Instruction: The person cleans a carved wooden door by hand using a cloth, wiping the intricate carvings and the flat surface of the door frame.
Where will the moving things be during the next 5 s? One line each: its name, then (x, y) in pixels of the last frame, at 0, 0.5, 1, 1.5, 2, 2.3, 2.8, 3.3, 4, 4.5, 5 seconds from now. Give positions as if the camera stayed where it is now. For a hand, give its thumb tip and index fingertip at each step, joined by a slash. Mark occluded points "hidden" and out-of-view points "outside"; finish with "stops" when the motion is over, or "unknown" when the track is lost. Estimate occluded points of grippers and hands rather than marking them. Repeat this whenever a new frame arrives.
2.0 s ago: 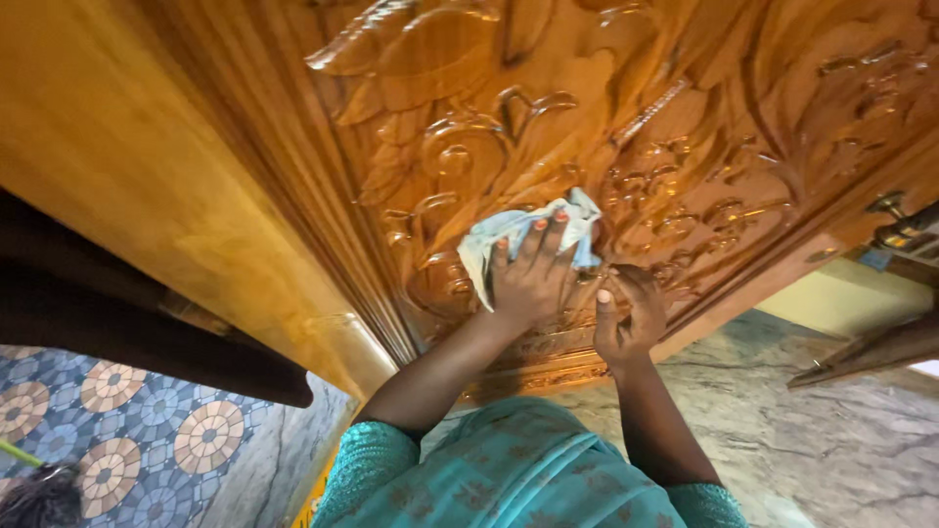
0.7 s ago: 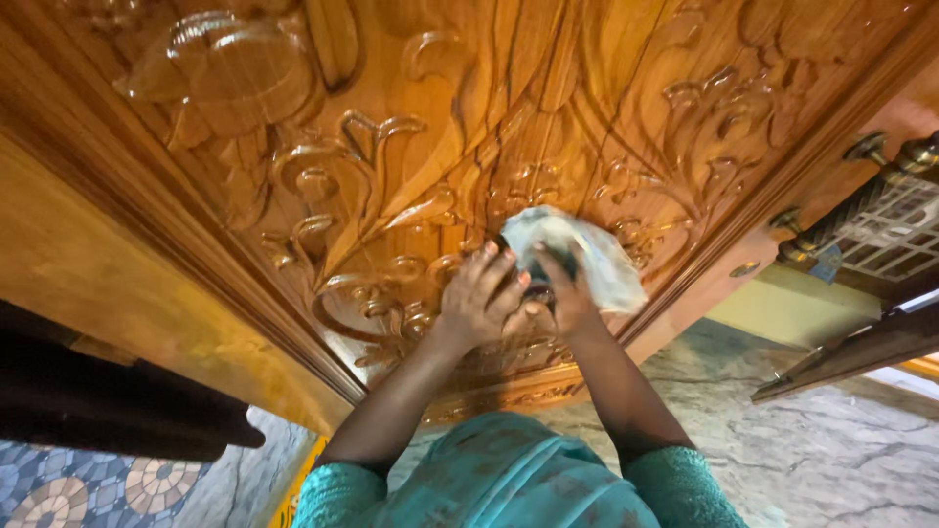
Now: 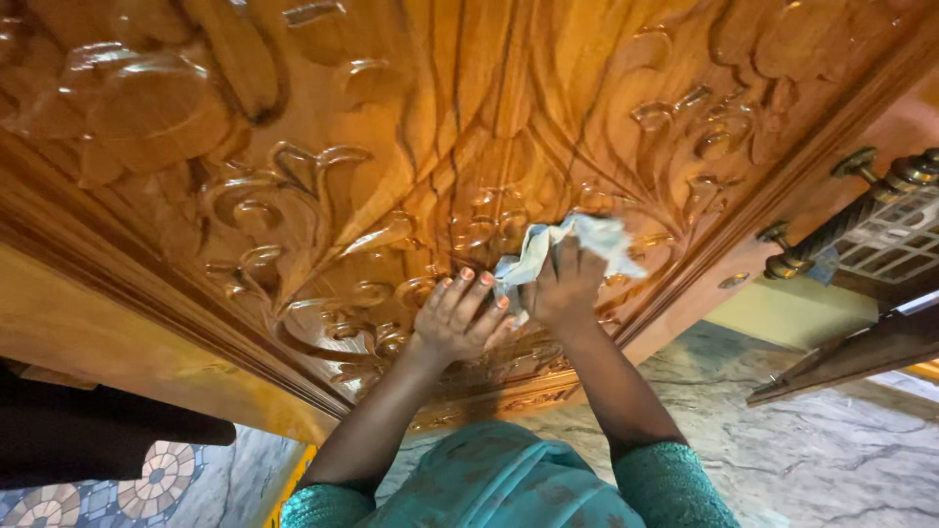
light blue and white cloth: (568, 254) (618, 260) (748, 233) (729, 222) (657, 289) (640, 291) (572, 290) (489, 319) (404, 334) (329, 350) (277, 363)
left hand: (509, 320)/(503, 296) (527, 307)/(524, 285) (538, 302)/(541, 274) (536, 304)/(538, 277) (527, 304)/(531, 278) (522, 309)/(525, 282) (504, 338)/(515, 314) (412, 376)/(414, 361) (308, 396)/(287, 378) (254, 397)/(212, 360) (175, 370)/(142, 356)
right hand: (525, 269)/(542, 232) (588, 266)/(605, 243) (715, 247)/(761, 205) (654, 245)/(734, 202) (620, 297)/(671, 264) (618, 299)/(674, 274) (536, 305)/(552, 273) (450, 333)/(464, 304) (367, 358)/(379, 327) (293, 379)/(302, 343) (326, 357)/(314, 329)

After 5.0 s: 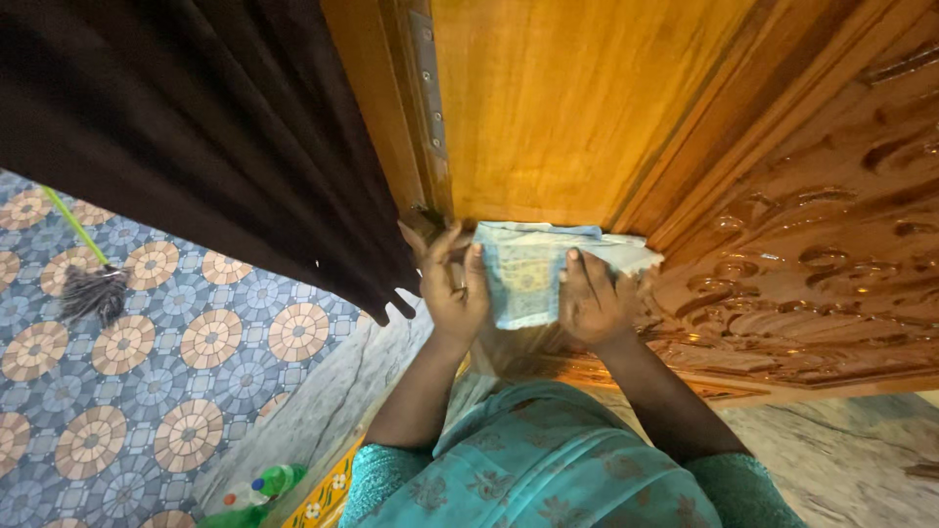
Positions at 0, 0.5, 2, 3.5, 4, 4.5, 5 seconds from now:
light blue and white cloth: (549, 270) (561, 258) (523, 258) (676, 286) (766, 328) (705, 243) (817, 253)
left hand: (478, 249)/(460, 227) (558, 277)/(571, 259) (567, 265)/(542, 245) (676, 336)/(698, 268) (656, 327)/(669, 267) (686, 314)/(693, 264) (758, 308)/(780, 279)
right hand: (567, 277)/(572, 246) (585, 284)/(585, 255) (620, 310)/(639, 275) (675, 292)/(680, 266) (717, 311)/(745, 289) (676, 256)/(694, 234) (759, 260)/(820, 246)

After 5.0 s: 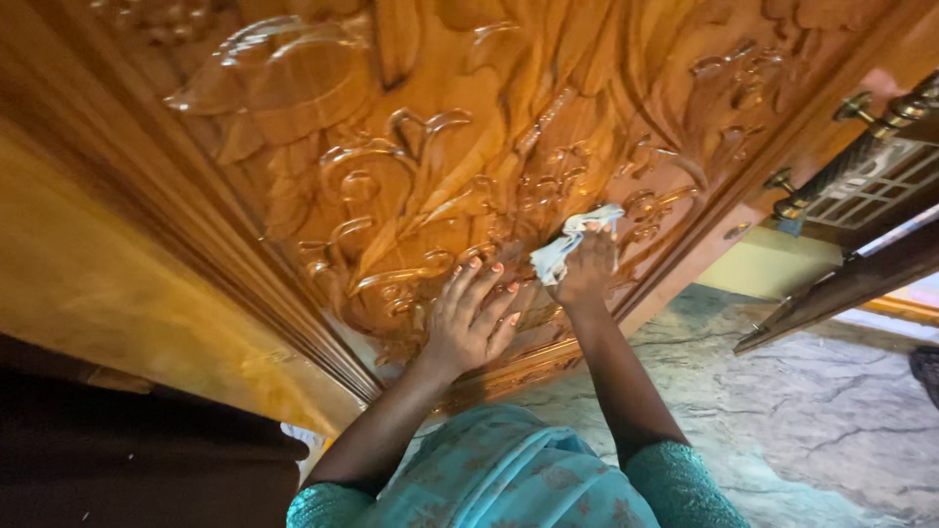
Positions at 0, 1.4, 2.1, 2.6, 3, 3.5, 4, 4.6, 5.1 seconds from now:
light blue and white cloth: (575, 242) (730, 174) (641, 269) (708, 178) (723, 164) (639, 255) (717, 161) (685, 177) (596, 269)
left hand: (514, 315)/(512, 287) (544, 284)/(544, 253) (524, 287)/(525, 262) (518, 291)/(519, 264) (518, 291)/(522, 265) (513, 290)/(515, 262) (517, 292)/(520, 266) stops
right hand: (540, 263)/(574, 236) (661, 211)/(734, 159) (603, 285)/(639, 259) (650, 225)/(703, 164) (664, 208)/(731, 145) (594, 274)/(656, 242) (646, 216)/(725, 147) (617, 236)/(683, 171) (541, 306)/(594, 271)

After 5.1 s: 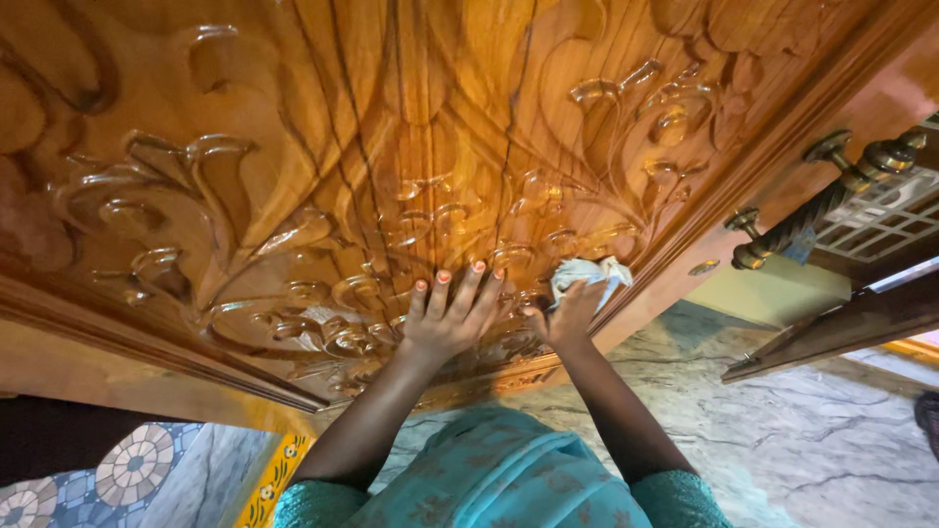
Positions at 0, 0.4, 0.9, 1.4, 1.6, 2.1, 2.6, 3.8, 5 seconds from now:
light blue and white cloth: (588, 279) (559, 280) (574, 211) (498, 299) (478, 316) (444, 250) (424, 262) (341, 286) (390, 231)
left hand: (503, 301)/(497, 267) (491, 304)/(490, 274) (490, 329)/(487, 293) (408, 356)/(404, 339) (366, 353)/(362, 341) (258, 324)/(225, 303) (284, 348)/(251, 304) (315, 357)/(274, 317) (318, 358)/(256, 329)
right hand: (526, 311)/(585, 281) (506, 317)/(545, 274) (499, 281)/(561, 208) (454, 330)/(483, 294) (448, 347)/(466, 313) (400, 307)/(426, 252) (389, 294)/(397, 259) (308, 319)/(295, 280) (360, 269)/(369, 223)

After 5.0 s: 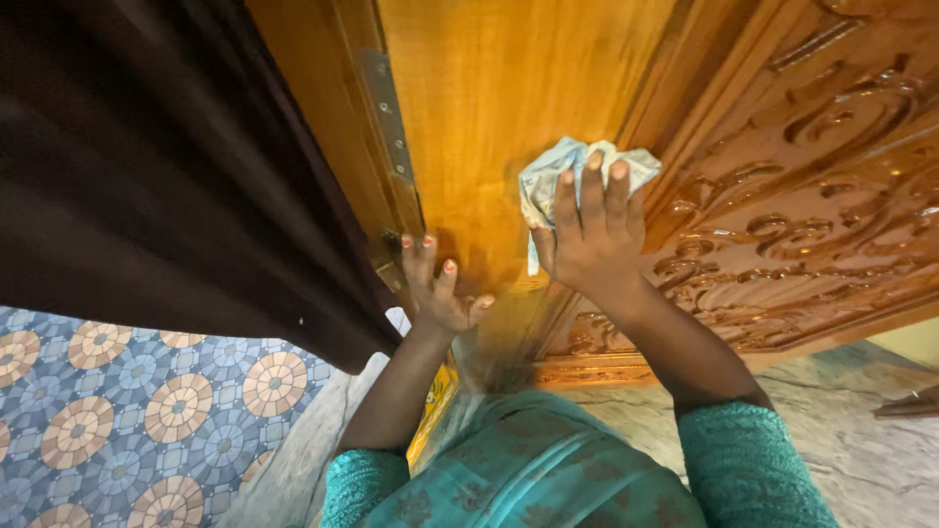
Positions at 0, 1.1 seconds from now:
light blue and white cloth: (581, 182) (601, 234)
left hand: (489, 298)/(449, 262) (556, 296)/(544, 261)
right hand: (537, 218)/(568, 172) (573, 255)/(602, 227)

